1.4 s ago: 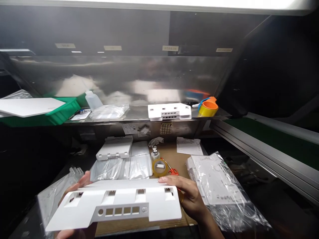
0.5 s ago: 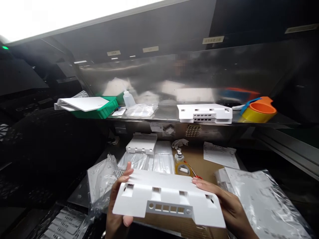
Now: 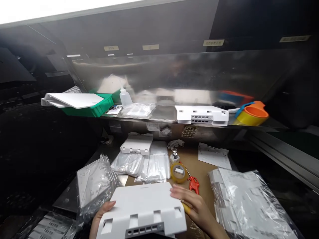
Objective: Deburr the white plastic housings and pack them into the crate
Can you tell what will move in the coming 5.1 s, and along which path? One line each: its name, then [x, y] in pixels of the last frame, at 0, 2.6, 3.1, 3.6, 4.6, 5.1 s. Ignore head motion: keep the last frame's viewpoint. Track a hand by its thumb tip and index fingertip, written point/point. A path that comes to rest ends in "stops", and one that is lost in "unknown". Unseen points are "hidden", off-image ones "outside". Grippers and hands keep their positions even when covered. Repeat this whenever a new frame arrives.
white plastic housing: [144, 211] [109, 205] [112, 205] [115, 205] [120, 193] [131, 202]
small white wiping pad: [179, 171] [124, 192] [129, 197] [132, 195] [154, 170] [161, 173]
left hand: [122, 199]/[129, 193] [80, 225]/[79, 207] unknown
right hand: [178, 200]/[170, 192] [135, 197]/[132, 194] [136, 197]/[134, 194] [138, 193]/[137, 192] [160, 165]/[161, 162] [165, 172]/[163, 166]

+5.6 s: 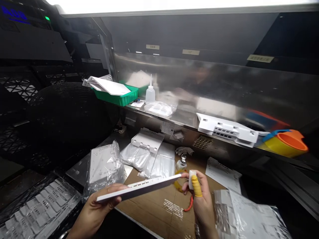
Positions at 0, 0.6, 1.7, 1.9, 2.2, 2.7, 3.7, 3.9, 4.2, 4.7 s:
white plastic housing: [140, 188] [151, 190] [150, 171] [148, 171] [147, 171] [138, 180] [140, 195] [141, 198] [144, 199] [143, 191]
small white wiping pad: [192, 179] [191, 181] [144, 203] [144, 204] [143, 209] [183, 183] [176, 173] [181, 172] [158, 183] [163, 183]
right hand: [191, 178]/[188, 173] [193, 178]/[183, 183] [143, 208]/[143, 198] [140, 207]/[138, 204] [137, 208]/[136, 205] [181, 180]/[180, 180] [179, 168]/[177, 167] [177, 170]/[176, 169] [157, 183]/[155, 180] [161, 185]/[158, 180]

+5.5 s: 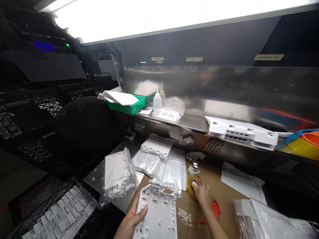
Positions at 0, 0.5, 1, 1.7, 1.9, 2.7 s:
white plastic housing: [157, 216] [186, 221] outside [210, 236] [192, 225] [197, 225]
left hand: [143, 202]/[140, 189] [170, 198]/[173, 196] [172, 187]/[172, 181] [170, 172]/[170, 171] stops
right hand: [194, 184]/[194, 181] [227, 236]/[203, 224] outside outside outside/[214, 231] outside

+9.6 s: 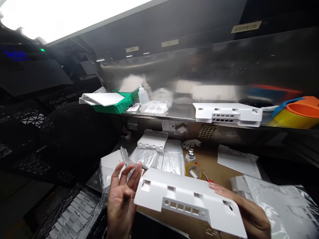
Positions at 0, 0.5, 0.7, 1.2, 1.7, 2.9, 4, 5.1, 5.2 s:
white plastic housing: [187, 199] [182, 182] [181, 184] [177, 189] [175, 193] [178, 198] [149, 183] [149, 182] [146, 189]
small white wiping pad: [193, 173] [193, 173] [193, 173] [193, 173] [193, 173] [193, 173] [172, 172] [161, 184] [174, 171]
left hand: [125, 183]/[122, 162] [144, 173]/[154, 159] [141, 172]/[153, 158] [135, 173]/[149, 158] [133, 175]/[146, 159] [153, 208]/[158, 206] [146, 196]/[149, 185] [145, 202]/[153, 190] [145, 203]/[153, 190]
right hand: [230, 205]/[219, 194] [230, 200]/[226, 181] [228, 205]/[223, 186] [228, 217]/[226, 193] [231, 223]/[226, 198] [221, 210]/[214, 196] [176, 179]/[171, 167] [163, 180]/[160, 179] [169, 173]/[165, 173]

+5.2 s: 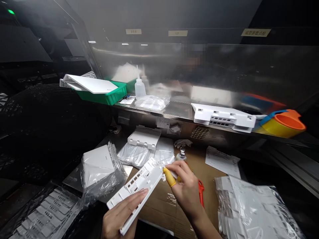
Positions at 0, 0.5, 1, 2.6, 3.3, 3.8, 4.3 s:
white plastic housing: [138, 191] [144, 191] [143, 193] [142, 179] [141, 179] [132, 189] [138, 205]
small white wiping pad: [169, 173] [207, 159] [176, 180] [136, 223] [191, 179] [185, 187] [174, 172]
left hand: [136, 207]/[146, 194] [134, 204]/[136, 196] [137, 205]/[141, 196] [124, 169]/[123, 158] [109, 172]/[130, 158] [100, 180]/[119, 164] [102, 202]/[107, 179]
right hand: [165, 175]/[162, 174] [205, 159]/[205, 154] [179, 182]/[173, 180] [137, 221]/[134, 220] [195, 186]/[193, 179] [191, 192]/[184, 186] [178, 165]/[174, 163]

